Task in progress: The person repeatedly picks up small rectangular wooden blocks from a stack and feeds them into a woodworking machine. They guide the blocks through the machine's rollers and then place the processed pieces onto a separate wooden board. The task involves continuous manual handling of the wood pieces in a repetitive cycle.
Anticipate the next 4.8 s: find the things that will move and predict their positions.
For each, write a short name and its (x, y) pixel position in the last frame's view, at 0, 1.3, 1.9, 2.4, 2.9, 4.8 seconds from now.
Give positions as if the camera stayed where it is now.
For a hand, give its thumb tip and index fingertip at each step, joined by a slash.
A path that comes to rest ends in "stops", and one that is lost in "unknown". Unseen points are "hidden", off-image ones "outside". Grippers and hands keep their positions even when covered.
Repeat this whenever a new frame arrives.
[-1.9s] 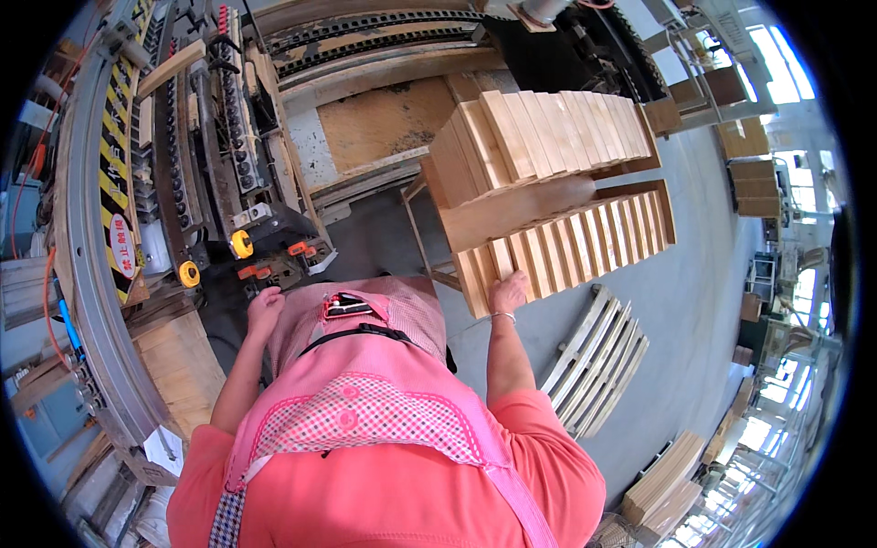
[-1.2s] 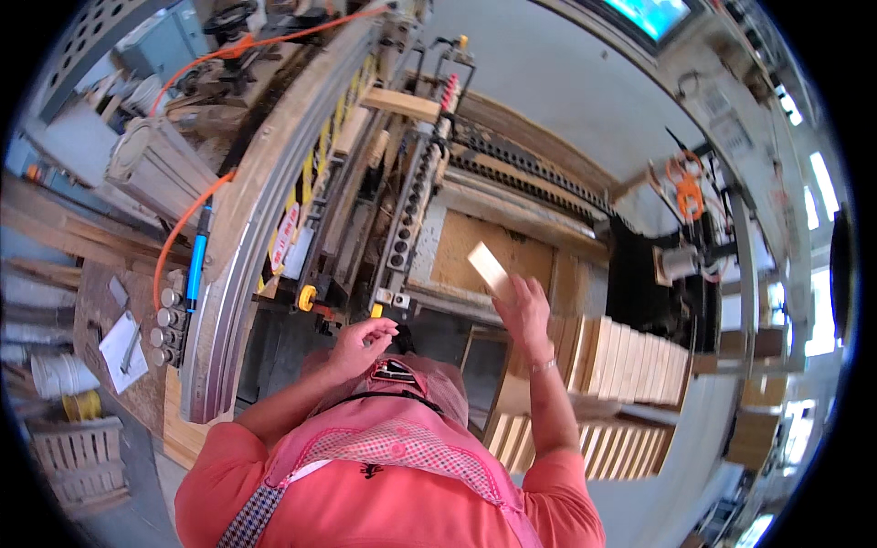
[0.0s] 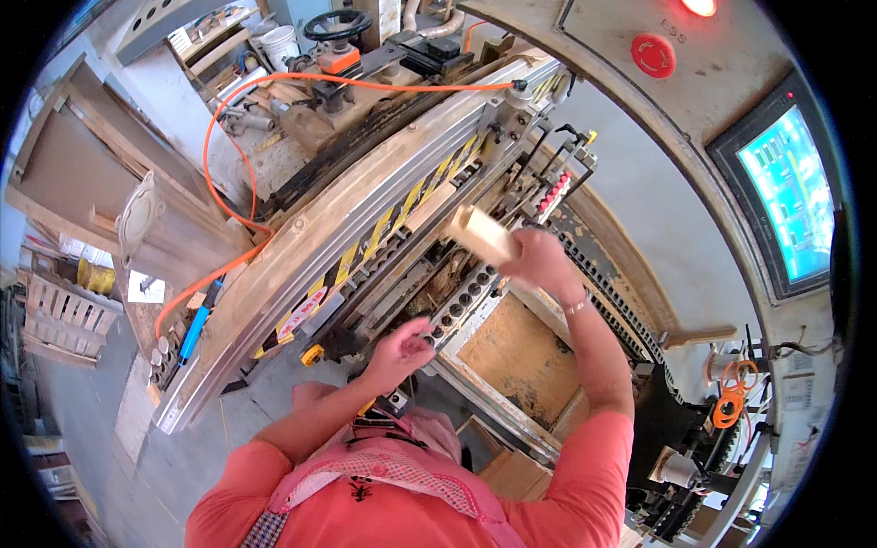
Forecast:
small rectangular wooden block: (480, 241) (396, 351) (406, 364) (401, 360) (403, 357) (326, 404)
small rectangular wooden block: (492, 233) (487, 191) (490, 190) (477, 183) (478, 182) (495, 182)
left hand: (429, 353)/(427, 323) (413, 360)/(414, 342) (426, 368)/(428, 349) (420, 365)/(421, 347) (420, 363)/(424, 345) (333, 411)/(333, 402)
right hand: (506, 272)/(513, 251) (491, 216)/(510, 203) (495, 210)/(513, 203) (480, 204)/(496, 195) (493, 200)/(503, 183) (492, 195)/(508, 187)

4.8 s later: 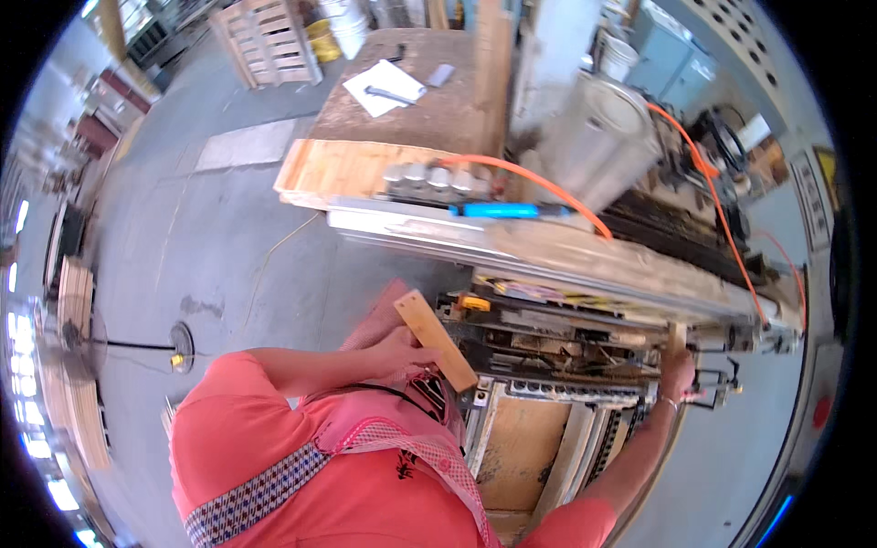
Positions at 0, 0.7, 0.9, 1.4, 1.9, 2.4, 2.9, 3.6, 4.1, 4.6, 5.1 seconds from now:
small rectangular wooden block: (436, 340) (285, 179) (299, 185) (309, 184) (306, 180) hidden hidden hidden hidden hidden hidden
left hand: (439, 353)/(443, 345) (272, 178)/(272, 179) (291, 181)/(291, 180) (305, 188)/(304, 187) (291, 220)/(290, 218) (467, 359)/(480, 349) (490, 384)/(508, 365) stops
right hand: (667, 351)/(678, 358) (652, 415)/(665, 414) (612, 437)/(624, 438) (597, 456)/(607, 458) (612, 477)/(625, 479) (668, 395)/(687, 396) (660, 355)/(671, 361) (656, 356)/(665, 360) (659, 356)/(666, 358) stops

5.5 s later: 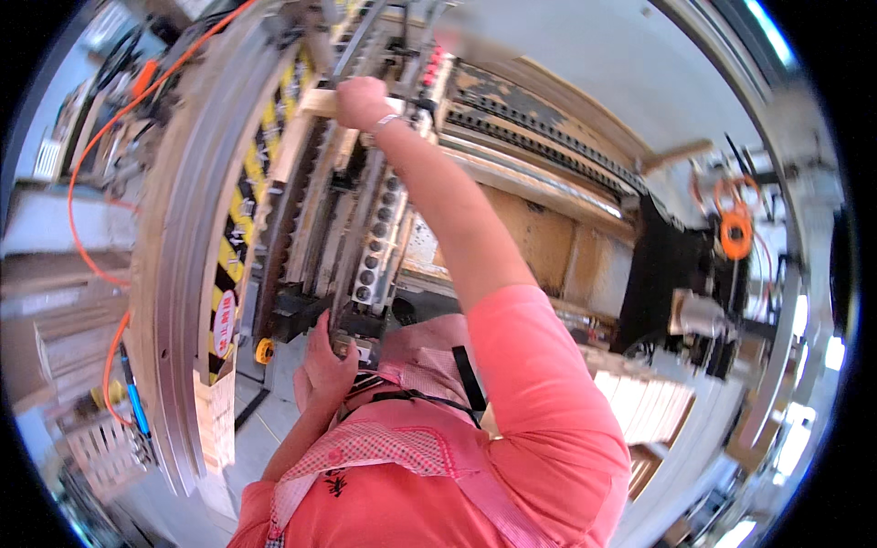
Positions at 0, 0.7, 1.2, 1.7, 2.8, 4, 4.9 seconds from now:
small rectangular wooden block: (332, 103) (353, 104) (353, 104) (353, 104) (353, 104) (345, 183) (338, 324)
small rectangular wooden block: hidden hidden (523, 452) (526, 449) (551, 418) (359, 167) (339, 105)
left hand: (348, 343)/(326, 312) (336, 324)/(326, 292) (331, 317)/(321, 285) (334, 318)/(324, 287) (347, 328)/(333, 297) (363, 296)/(341, 264) (353, 317)/(351, 309)
right hand: (344, 115)/(348, 105) (480, 438)/(486, 436) (508, 465)/(520, 463) (513, 460)/(522, 460) (542, 428)/(564, 421) (391, 194)/(391, 169) (365, 125)/(370, 104)

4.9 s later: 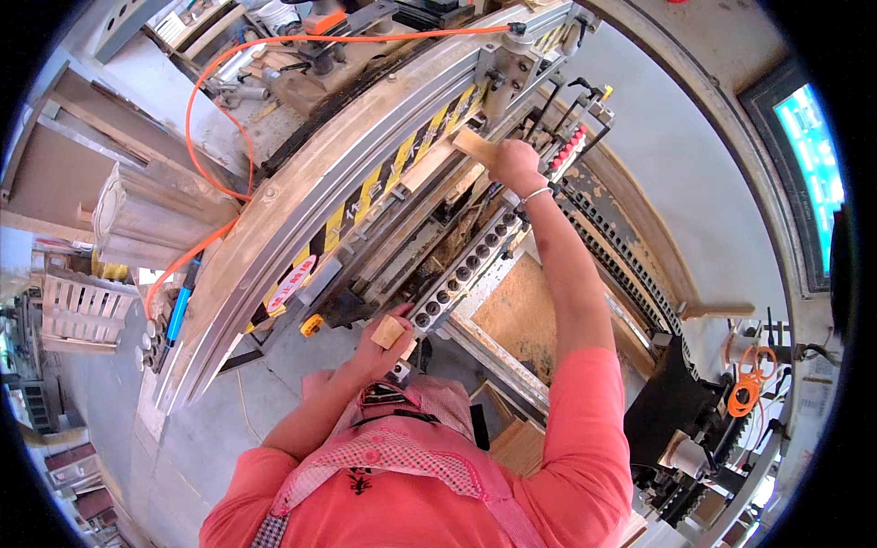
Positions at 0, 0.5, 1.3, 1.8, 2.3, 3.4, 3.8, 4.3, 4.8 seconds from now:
small rectangular wooden block: (393, 336) (391, 340) (400, 340) (426, 334) (426, 334) hidden hidden hidden hidden
left hand: (408, 336)/(408, 328) (408, 343)/(409, 335) (414, 349)/(416, 336) (407, 334)/(415, 313) (397, 342)/(399, 313) unknown
right hand: (493, 177)/(505, 161) (497, 174)/(514, 165) (488, 169)/(507, 161) (484, 164)/(504, 156) stops

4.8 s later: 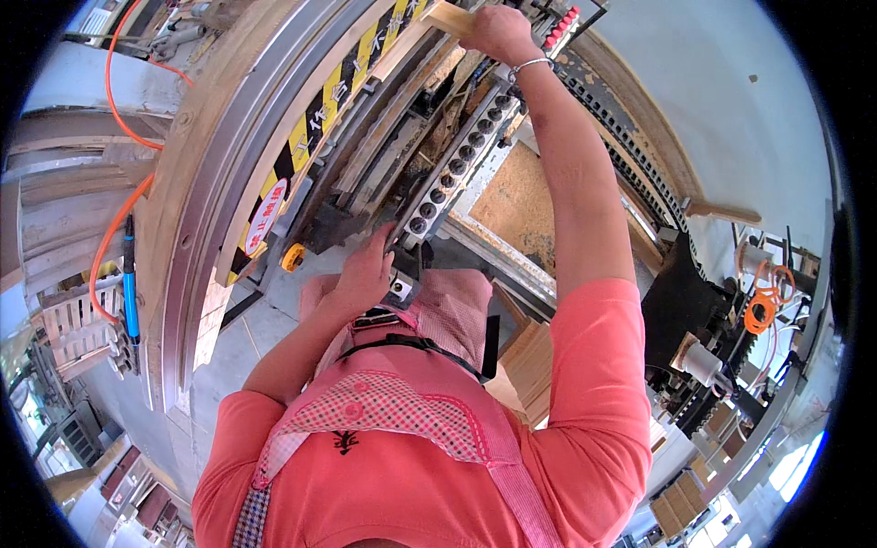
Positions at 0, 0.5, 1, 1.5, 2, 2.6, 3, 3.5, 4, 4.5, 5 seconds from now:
small rectangular wooden block: (452, 21) (452, 18) (458, 18) (457, 18) (457, 18) (466, 10) (467, 8) (465, 8) (463, 10) (467, 9) (452, 11)
right hand: (463, 42)/(486, 32) (466, 45)/(487, 35) (466, 45)/(485, 37) (466, 47)/(484, 38) (466, 48)/(486, 38) (475, 41)/(492, 32) (473, 41)/(497, 32) (477, 36)/(492, 30) (477, 34)/(489, 29) stops

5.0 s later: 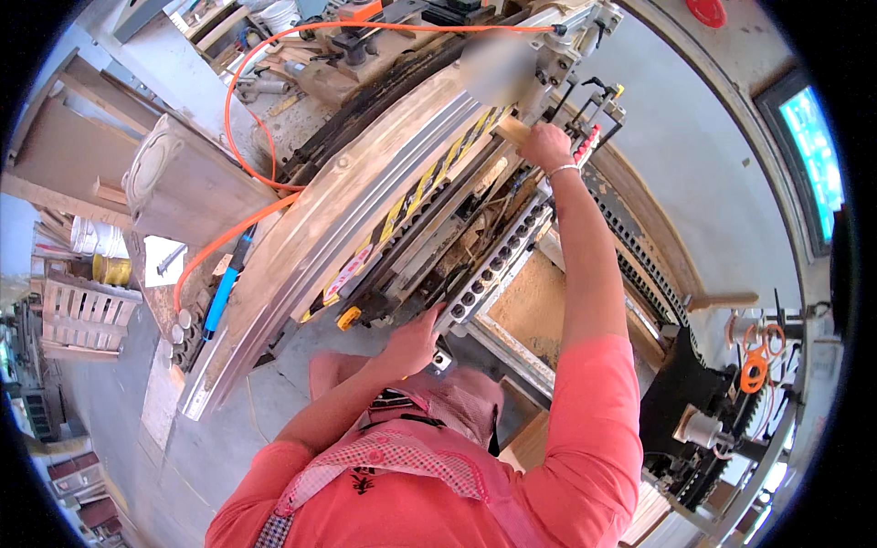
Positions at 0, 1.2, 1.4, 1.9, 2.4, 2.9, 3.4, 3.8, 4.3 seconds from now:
small rectangular wooden block: hidden (483, 391) (483, 391) (456, 381) (378, 443) (240, 438) (208, 374) (217, 371) (217, 368)
small rectangular wooden block: (515, 133) hidden hidden hidden hidden (508, 166) stops
left hand: (434, 334)/(438, 305) (366, 412)/(372, 407) (365, 416)/(371, 410) (364, 418)/(371, 413) (364, 440)/(370, 441) (250, 443)/(253, 435) (212, 378)/(214, 375) (222, 374)/(223, 371) (235, 387)/(232, 381)
right hand: (525, 147)/(534, 141) (450, 394)/(453, 401) (459, 391)/(461, 401) (442, 383)/(436, 384) (382, 466)/(367, 455) (331, 471)/(332, 462) (358, 464)/(361, 462) (350, 469)/(355, 464) (346, 462)/(350, 459)

